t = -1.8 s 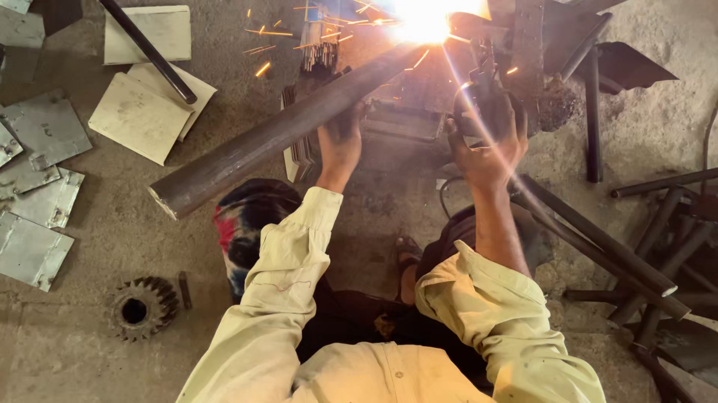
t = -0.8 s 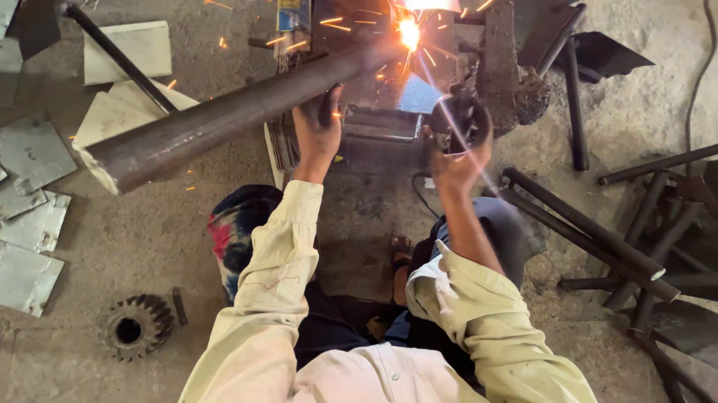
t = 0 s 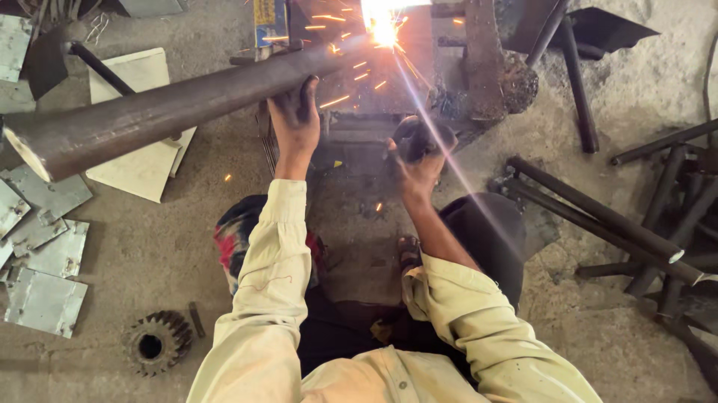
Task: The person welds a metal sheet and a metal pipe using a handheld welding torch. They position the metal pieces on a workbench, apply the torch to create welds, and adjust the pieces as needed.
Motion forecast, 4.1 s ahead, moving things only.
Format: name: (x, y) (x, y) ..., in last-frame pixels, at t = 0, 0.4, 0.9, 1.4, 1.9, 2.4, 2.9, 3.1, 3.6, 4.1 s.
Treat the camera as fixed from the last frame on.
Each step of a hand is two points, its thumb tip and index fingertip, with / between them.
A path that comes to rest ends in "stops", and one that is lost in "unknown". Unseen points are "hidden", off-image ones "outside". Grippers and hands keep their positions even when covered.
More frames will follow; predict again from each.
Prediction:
dark metal pipe: (202, 97) (185, 69) (227, 10) (233, 7) (207, 12) (202, 10) (207, 7) (208, 7) (202, 6) (201, 7)
left hand: (315, 82)/(299, 71) (314, 69)/(299, 52) (322, 40)/(309, 34) (319, 35)/(298, 23) (318, 46)/(291, 27) (321, 47)/(291, 25) (323, 44)/(302, 34) (323, 44)/(302, 33) (323, 46)/(303, 33) (322, 47)/(295, 32)
right hand: (388, 142)/(424, 126) (382, 149)/(427, 133) (382, 143)/(416, 128) (374, 148)/(422, 128) (385, 139)/(434, 126) (383, 137)/(429, 124) (381, 139)/(416, 123) (382, 143)/(420, 122) stops

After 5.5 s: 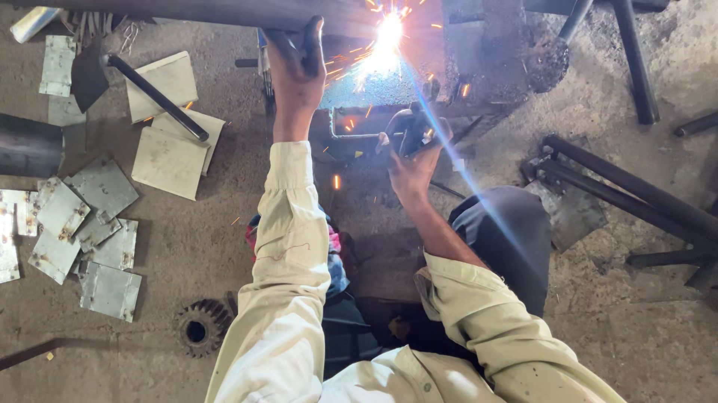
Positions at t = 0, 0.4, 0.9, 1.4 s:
welding torch (electrode holder): (415, 125) (414, 126) (415, 127) (452, 118)
right hand: (381, 136)/(423, 118) (382, 135)/(422, 118) (383, 137)/(423, 119) (419, 121)/(473, 108)

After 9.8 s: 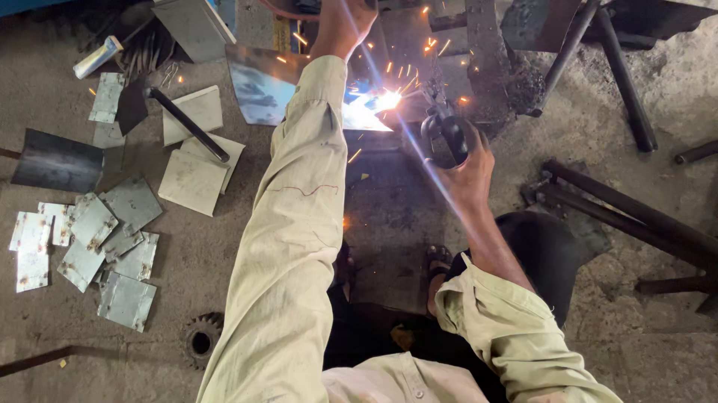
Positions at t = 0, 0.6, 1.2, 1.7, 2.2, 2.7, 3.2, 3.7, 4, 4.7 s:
dark metal pipe: (381, 45) (372, 34) (358, 28) (359, 26) (333, 38) (306, 50) (173, 174) stops
welding torch (electrode holder): (448, 131) (446, 137) (440, 143) (439, 138) (458, 130) (462, 132) (489, 128) (498, 111) (498, 114) (496, 106)
left hand: (361, 3)/(360, 9) outside outside outside unknown
right hand: (431, 155)/(457, 120) (429, 164)/(454, 122) (422, 164)/(450, 118) (429, 168)/(454, 122) (435, 161)/(465, 118) (435, 155)/(473, 121) (455, 146)/(502, 115) (467, 132)/(507, 105) (470, 131)/(504, 102) (473, 130)/(509, 98)

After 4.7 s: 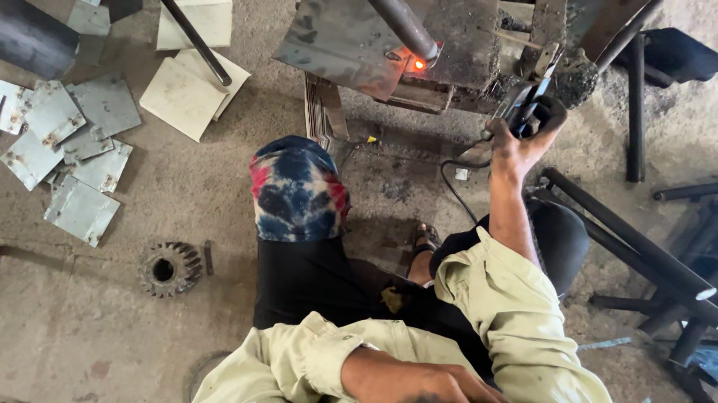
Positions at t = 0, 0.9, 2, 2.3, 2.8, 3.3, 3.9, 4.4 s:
dark metal pipe: (402, 20) (402, 20) outside outside outside outside outside outside
welding torch (electrode holder): (527, 106) (525, 113) (506, 126) (489, 129) (484, 119) (479, 122) stops
curved metal sheet: (340, 47) (340, 47) outside outside outside outside outside outside
left hand: outside (338, 95)/(320, 80) (370, 19)/outside outside outside (402, 8)/outside (405, 20)/outside (398, 27)/outside
right hand: (498, 124)/(542, 101) (493, 130)/(538, 107) (473, 147)/(517, 114) (462, 148)/(501, 118) (456, 139)/(496, 109) (452, 143)/(491, 109) (454, 140)/(487, 107) (455, 138)/(491, 109)

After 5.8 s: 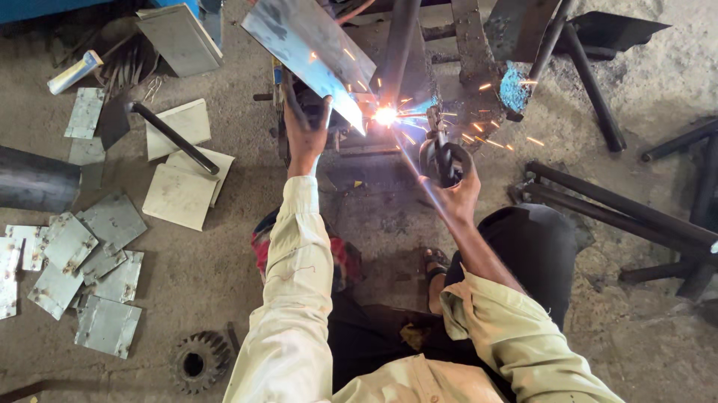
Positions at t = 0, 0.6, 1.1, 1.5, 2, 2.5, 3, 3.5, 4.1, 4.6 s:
dark metal pipe: (401, 47) (397, 52) (396, 56) (393, 57) (394, 58) (395, 59) (393, 62) (395, 60) (391, 63) (392, 65)
welding torch (electrode holder): (442, 154) (442, 155) (444, 156) (446, 159) (441, 161) (438, 160) (438, 161) (435, 162) stops
left hand: (330, 99)/(285, 69) (330, 100)/(282, 76) (329, 101)/(282, 76) (328, 101)/(281, 74) (329, 103)/(282, 75) (329, 102)/(282, 74) (328, 105)/(281, 77) (329, 105)/(280, 78) stops
right hand: (421, 174)/(443, 148) (422, 178)/(446, 151) (423, 174)/(450, 147) (424, 178)/(453, 151) (419, 181)/(448, 153) (419, 177)/(446, 157) (412, 180)/(445, 158) (411, 184)/(443, 157) stops

